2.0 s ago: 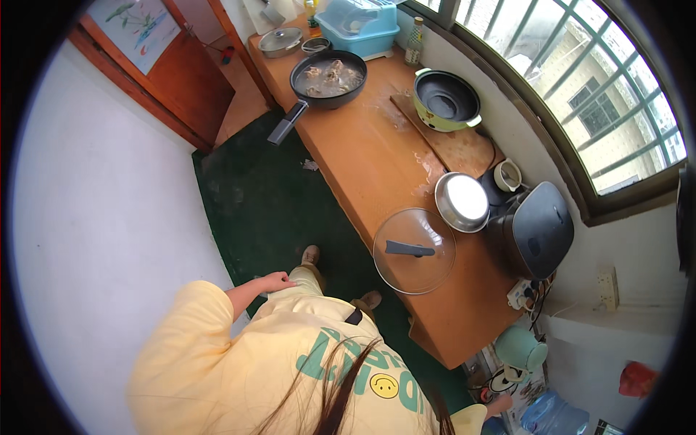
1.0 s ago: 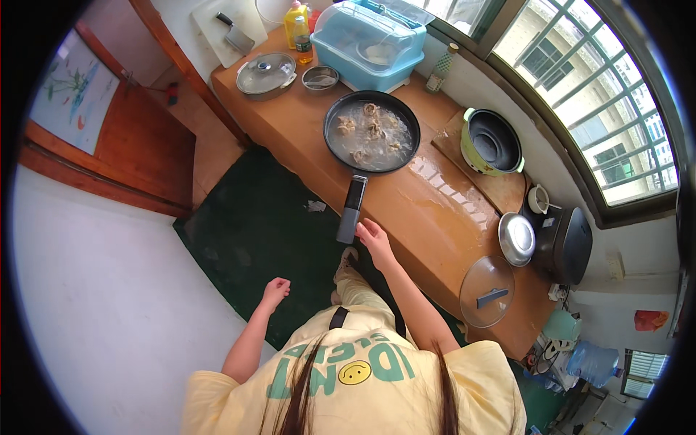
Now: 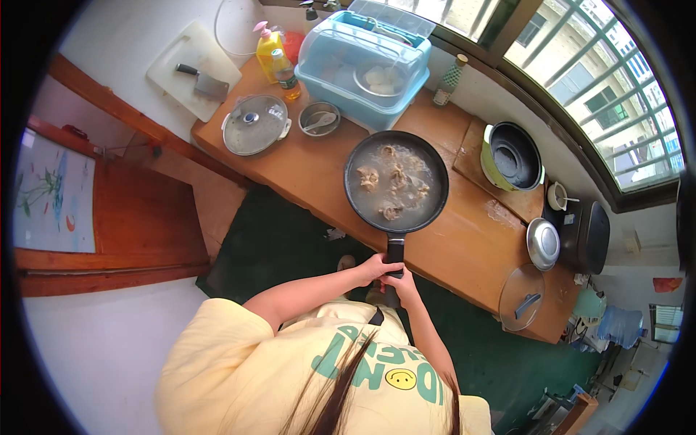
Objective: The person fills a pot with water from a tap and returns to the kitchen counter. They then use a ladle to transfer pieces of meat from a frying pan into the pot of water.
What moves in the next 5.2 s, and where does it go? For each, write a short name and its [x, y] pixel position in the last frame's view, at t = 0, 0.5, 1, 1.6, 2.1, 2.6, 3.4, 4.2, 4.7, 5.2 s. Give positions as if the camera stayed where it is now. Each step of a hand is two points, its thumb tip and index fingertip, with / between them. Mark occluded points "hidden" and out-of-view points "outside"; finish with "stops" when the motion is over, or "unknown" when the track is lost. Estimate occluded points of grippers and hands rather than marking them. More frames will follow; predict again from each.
black frying pan: [396, 183] [396, 183] [398, 184] [397, 185] [409, 195] [396, 179] stops
white plastic ladle: hidden hidden hidden hidden hidden hidden hidden [330, 101] [433, 187] [421, 173]
clear blue dish box lid: [361, 60] [361, 60] [361, 60] [361, 60] [361, 60] [361, 69] [350, 32] [353, 37] [360, 67] [360, 67]
left hand: [402, 264]/[399, 265] [326, 242]/[327, 246] [319, 203]/[321, 207] [336, 103]/[339, 105] [311, 106]/[312, 108] [339, 88]/[338, 96] [322, 33]/[320, 41] [318, 33]/[317, 41] [322, 98]/[326, 101] [362, 257]/[361, 260]
right hand: [383, 277]/[386, 270] [380, 279]/[386, 272] [380, 280]/[388, 274] [379, 281]/[386, 274] [386, 286]/[398, 284] [385, 215]/[399, 207] [329, 67]/[328, 69] [342, 129]/[343, 124] [435, 216]/[439, 211] [440, 188]/[437, 183]

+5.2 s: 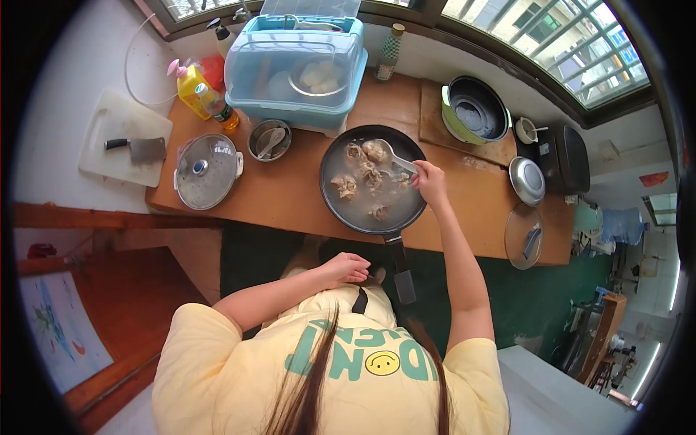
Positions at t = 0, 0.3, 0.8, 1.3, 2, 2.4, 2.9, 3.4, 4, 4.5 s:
black frying pan: [374, 179] [372, 181] [371, 184] [365, 189] [361, 191] [361, 191] [364, 190] [363, 190] [362, 190] [368, 188]
white plastic ladle: [394, 159] [377, 162] [383, 168] [369, 172] [382, 174] [391, 173] [393, 191] [427, 152] [487, 118] [500, 115]
long pale meat piece: hidden hidden hidden hidden [367, 173] [368, 168] [373, 188] [404, 146] [475, 113] [475, 121]
left hand: [368, 264]/[367, 265] [411, 269]/[405, 270] [398, 277]/[393, 277] [372, 285]/[366, 284] [354, 288]/[349, 283] [352, 290]/[347, 283] [347, 290]/[343, 285] [344, 289]/[338, 281] [342, 289]/[335, 283] [355, 288]/[346, 280]
right hand: [418, 168]/[412, 163] [400, 164]/[394, 162] [411, 166]/[404, 165] [397, 171]/[391, 168] [412, 180]/[406, 177] [425, 185]/[419, 180] [429, 199]/[420, 197] [466, 163]/[458, 159] [504, 128]/[499, 124] [511, 131]/[511, 124]

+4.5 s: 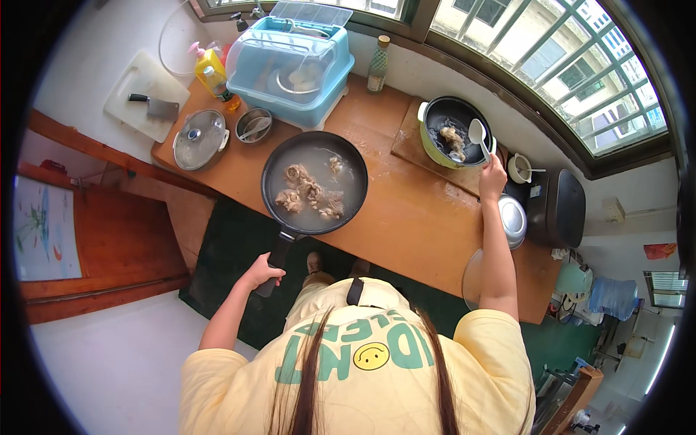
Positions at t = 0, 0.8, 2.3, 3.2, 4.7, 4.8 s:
black frying pan: [314, 183] [328, 188] [383, 185] stops
white plastic ladle: [481, 141] [369, 191] [400, 203] [467, 136] [382, 189] [383, 188]
brown meat piece: [329, 206] [329, 206] [383, 197] [456, 137] stops
large meat chunk with round bone: [300, 178] [300, 178] [300, 178] [300, 178] [360, 176] [360, 174]
left hand: [285, 273]/[280, 264] [304, 282]/[302, 270] [352, 274]/[348, 262] [326, 260]/[330, 266] stops
right hand: [490, 160]/[491, 153] [395, 208]/[389, 201] [436, 218]/[429, 214] [477, 165]/[475, 153] [409, 194]/[404, 192] [411, 194]/[405, 193]

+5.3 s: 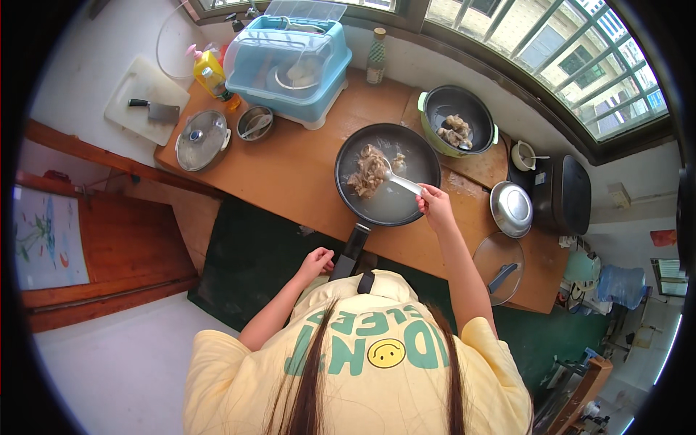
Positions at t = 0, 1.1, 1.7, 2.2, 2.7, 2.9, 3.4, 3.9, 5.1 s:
white plastic ladle: [391, 176] [448, 157] [469, 124] [469, 122] [461, 120] [451, 120] [410, 175] [390, 205] [491, 136]
large meat chunk with round bone: [372, 163] [427, 145] [454, 116] [451, 114] [442, 119] stops
small meat piece: [399, 162] [399, 162] [399, 162] [399, 162] [399, 162] [399, 162] [392, 177] [376, 207] [480, 126]
left hand: [330, 252]/[332, 257] [317, 255]/[316, 260] [302, 267]/[299, 273] [308, 268]/[304, 274] [303, 269]/[300, 274] [304, 269]/[300, 275] [294, 266]/[290, 271] [290, 267]/[285, 272] [289, 276]/[286, 281]
right hand: [422, 189]/[416, 185] [484, 172]/[478, 165] [490, 135]/[487, 131] [485, 131]/[484, 125] [468, 141]/[465, 131] [468, 145]/[465, 135] [437, 183]/[433, 180] [425, 202]/[417, 203] [507, 145]/[504, 142]

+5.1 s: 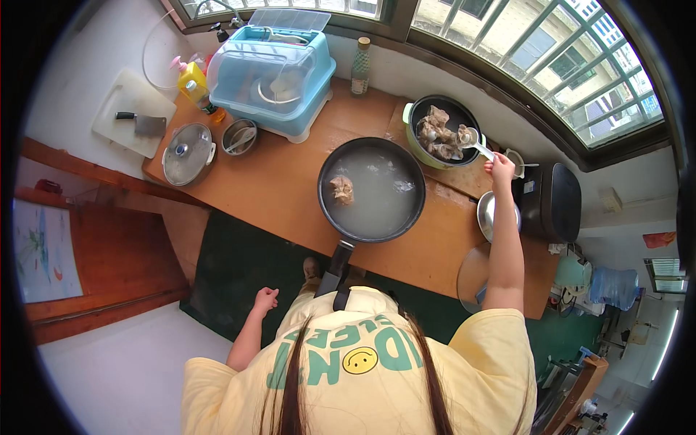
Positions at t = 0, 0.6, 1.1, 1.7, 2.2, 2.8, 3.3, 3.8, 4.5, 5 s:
white plastic ladle: [477, 146] [427, 144] [352, 198] [370, 201] [460, 154] [479, 138] [473, 146] [471, 145] [393, 179] [266, 212]
rounded meat chunk: [343, 189] [343, 189] [335, 197] [354, 194] [447, 144] [459, 141] stops
left hand: [278, 289]/[275, 294] [284, 286]/[281, 291] [280, 287]/[276, 292] [279, 285]/[275, 290] [281, 284]/[277, 289] [284, 288]/[281, 293] [305, 267]/[302, 271] [289, 280]/[285, 284] [295, 255]/[295, 258] [286, 232]/[294, 238]
right hand: [494, 154]/[491, 151] [458, 165]/[452, 159] [378, 206]/[375, 201] [405, 206]/[398, 203] [488, 168]/[482, 164] [486, 157]/[485, 146] [484, 170]/[483, 159] [473, 159]/[473, 153] [416, 217]/[416, 209] [288, 251]/[289, 251]

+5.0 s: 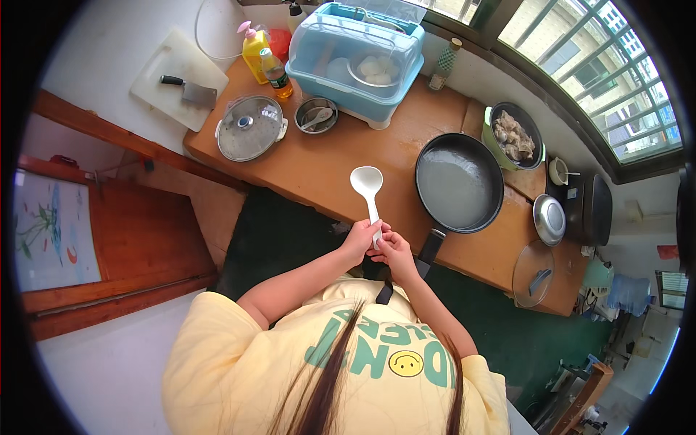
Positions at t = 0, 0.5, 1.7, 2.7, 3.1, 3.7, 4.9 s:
black frying pan: [459, 184] [459, 183] [458, 184] [455, 183] [458, 165] [479, 132] [505, 121]
white plastic ladle: [370, 196] [340, 189] [322, 122] stops
left hand: [378, 218]/[385, 225] [350, 209]/[356, 216] [311, 158]/[312, 164] [439, 252]/[436, 247] [454, 245]/[450, 242] [496, 216]/[489, 211] [525, 195]/[515, 191]
right hand: [381, 238]/[380, 238] [425, 248]/[425, 250] [413, 252]/[420, 250] [411, 264]/[416, 262] [426, 262]/[431, 256] [476, 238]/[474, 234] [510, 218]/[505, 207]

